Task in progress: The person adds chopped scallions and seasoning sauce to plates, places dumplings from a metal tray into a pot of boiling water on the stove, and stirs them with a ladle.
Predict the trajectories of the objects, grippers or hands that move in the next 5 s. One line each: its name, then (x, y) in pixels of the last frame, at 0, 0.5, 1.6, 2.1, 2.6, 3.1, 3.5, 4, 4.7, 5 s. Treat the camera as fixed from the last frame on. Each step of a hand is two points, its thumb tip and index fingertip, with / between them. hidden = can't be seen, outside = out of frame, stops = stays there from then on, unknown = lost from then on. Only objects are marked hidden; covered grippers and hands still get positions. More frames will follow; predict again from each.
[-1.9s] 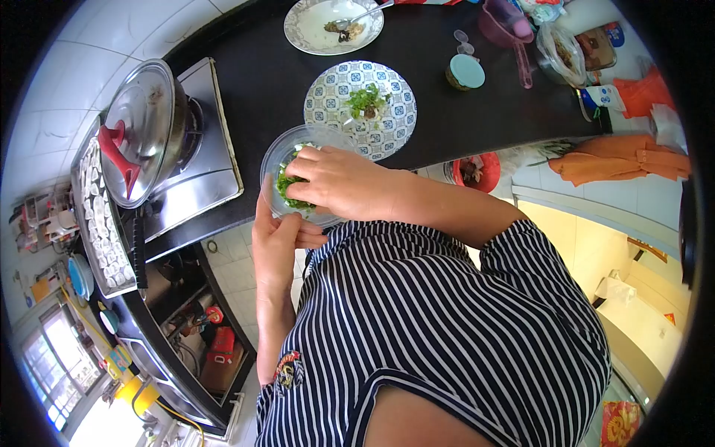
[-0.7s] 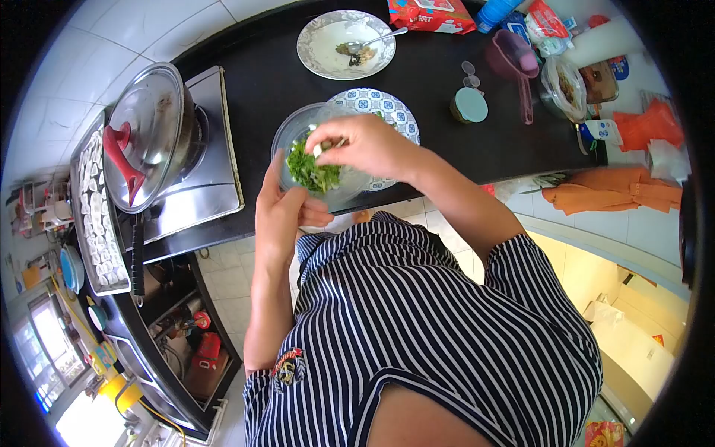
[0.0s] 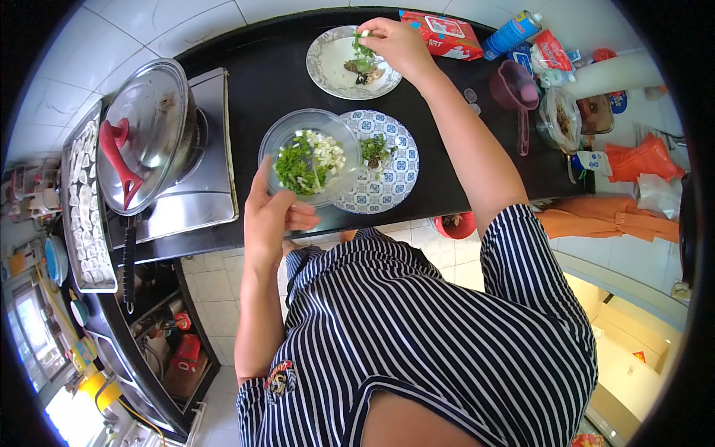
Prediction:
clear plastic bowl of chopped scallions: (309, 158) (295, 174) (326, 191) (319, 219) (310, 218) (313, 213) (291, 227) (276, 238) (319, 208) (321, 197)
pinch of chopped scallions: (362, 46) (357, 69) stops
left hand: (291, 195)/(273, 162) (278, 213)/(260, 182) (308, 230)/(291, 191) (303, 255)/(286, 221) (294, 257)/(276, 219) (296, 253)/(277, 215) (270, 268)/(254, 226) (255, 275)/(241, 233) (299, 244)/(285, 205) (302, 234)/(286, 196)
right hand: (361, 41)/(360, 31) (372, 31)/(368, 20) (322, 194)/(315, 184) (313, 226)/(305, 221) (394, 163)/(392, 153) (397, 155)/(393, 146) (387, 152)/(382, 144) (366, 182)/(360, 172) (341, 228)/(336, 208) (394, 153)/(395, 142)

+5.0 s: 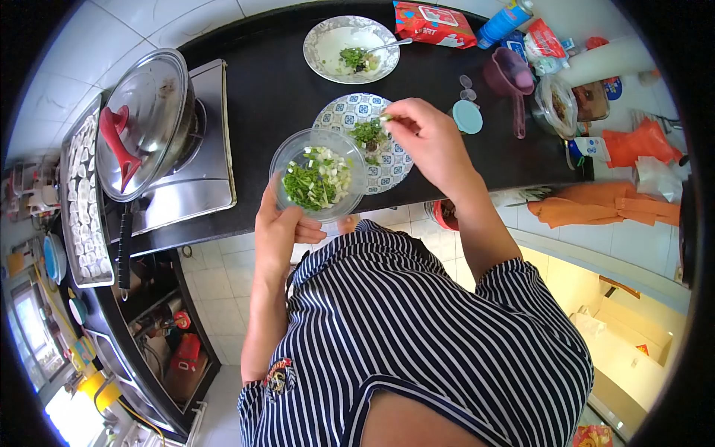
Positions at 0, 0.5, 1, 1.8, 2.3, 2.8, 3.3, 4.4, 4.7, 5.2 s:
clear plastic bowl of chopped scallions: (318, 174) (321, 172) (323, 174) (331, 168) (319, 146) (286, 167) (237, 228) (126, 321) (105, 312) (72, 298)
left hand: (299, 211)/(283, 175) (302, 206)/(286, 170) (303, 208)/(288, 174) (311, 201)/(297, 166) (299, 180)/(284, 151) (266, 205)/(251, 173) (216, 270)/(204, 234) (128, 346)/(123, 331) (107, 337)/(104, 322) (72, 318)/(71, 306)
right hand: (390, 125)/(391, 115) (350, 173)/(351, 163) (350, 171)/(348, 164) (352, 181)/(350, 167) (341, 119)/(336, 113) (361, 19)/(364, 17) (362, 55)/(360, 47) (124, 342)/(116, 335) (97, 329)/(89, 324) (64, 313)/(63, 311)

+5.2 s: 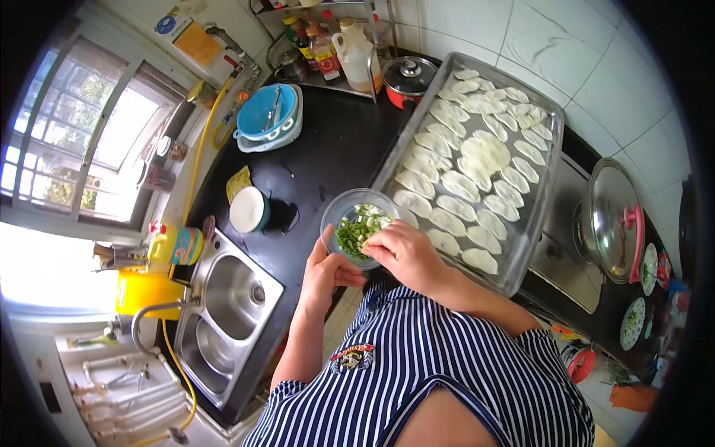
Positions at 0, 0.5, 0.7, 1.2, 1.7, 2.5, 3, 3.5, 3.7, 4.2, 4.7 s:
clear plastic bowl of chopped scallions: (360, 227) (305, 177) stops
sauce bottle with red and yellow label: (306, 49) (306, 49) (306, 49) (306, 49) (311, 51) (297, 40) (322, 127) (552, 411) (568, 413) (602, 383) (622, 374)
left hand: (341, 257)/(332, 230) (292, 190)/(283, 185) (273, 173)/(267, 170) (324, 49)/(308, 42) (307, 43)/(300, 37) (284, 18)/(276, 18) (283, 70)/(278, 50) (567, 421)/(587, 400) (590, 416)/(600, 398) (624, 375)/(631, 381) (599, 336)/(607, 327)
right hand: (372, 250)/(371, 245) (347, 152)/(337, 168) (364, 152)/(350, 166) (404, 176)/(387, 184) (411, 185)/(392, 192) (406, 192)/(387, 201) (439, 278)/(439, 260) (527, 416)/(563, 401) (549, 414)/(571, 407) (599, 388)/(612, 383) (622, 377)/(626, 371)

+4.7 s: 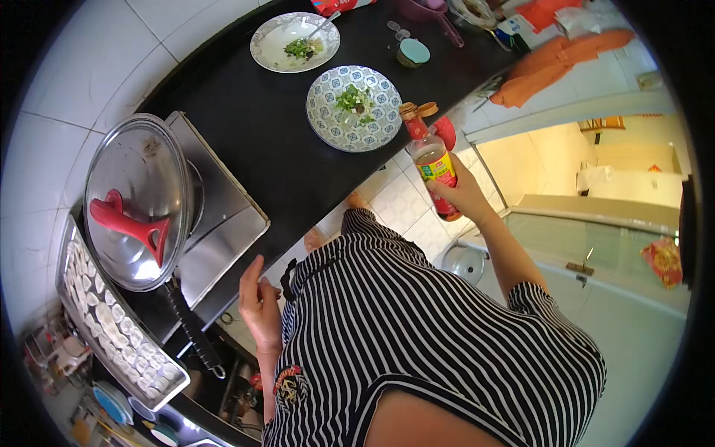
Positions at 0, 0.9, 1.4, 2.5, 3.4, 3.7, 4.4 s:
sauce bottle with red and yellow label: (433, 168) (438, 110) (428, 95) (423, 89) (405, 58) (391, 50) (384, 46)
left hand: (264, 281)/(259, 258) (336, 289)/(331, 284) (340, 285)/(334, 279) (345, 278)/(340, 272) (347, 276)/(340, 269) (349, 276)/(343, 270) (351, 277)/(345, 272)
right hand: (429, 185)/(435, 154) (445, 126)/(438, 99) (436, 108)/(427, 85) (435, 100)/(426, 79) (414, 71)/(404, 53) (395, 59)/(391, 49) (385, 51)/(386, 46)

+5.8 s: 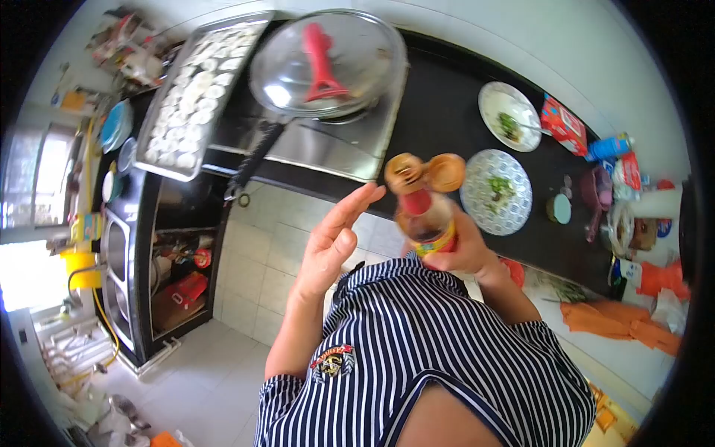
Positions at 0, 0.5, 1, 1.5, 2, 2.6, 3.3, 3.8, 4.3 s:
sauce bottle with red and yellow label: (426, 222) (197, 295) (148, 253) (94, 169) (123, 109) stops
steel wok lid with red handle: (326, 64) (326, 64) (326, 64) (326, 64) (326, 64) (326, 64) (343, 31) (152, 85) (103, 244)
left hand: (352, 232)/(365, 187) (128, 315)/(115, 255) (97, 244)/(89, 231) (65, 164)/(62, 159) (110, 99)/(107, 97) (112, 104)/(103, 98) (109, 182)/(99, 173) (118, 217)/(118, 208) (124, 274)/(124, 268)
right hand: (426, 260)/(418, 203) (195, 323)/(182, 288) (139, 267)/(136, 247) (96, 181)/(109, 153) (151, 162)/(158, 154) (206, 98)/(219, 112) (331, 29)/(356, 20) (120, 97)/(126, 75) (98, 241)/(94, 234)

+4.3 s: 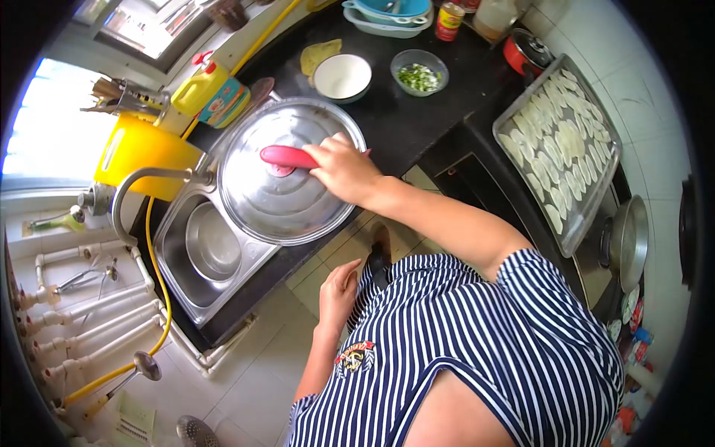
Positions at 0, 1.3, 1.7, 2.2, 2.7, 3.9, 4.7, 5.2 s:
handful of raw dumplings: hidden (610, 187) (600, 174) (598, 158) (593, 165) (626, 244) stops
left hand: (357, 274)/(360, 263) (510, 221)/(513, 214) (553, 211)/(560, 207) (540, 133)/(546, 131) (547, 130)/(555, 130) (573, 159)/(576, 160) (553, 135)/(559, 134) (526, 108)/(531, 107)
right hand: (314, 173)/(307, 149) (583, 218)/(583, 209) (587, 163)/(587, 160) (596, 153)/(597, 154) (585, 162)/(592, 167) (624, 252)/(624, 249) (585, 187)/(590, 185) (572, 185)/(581, 187)

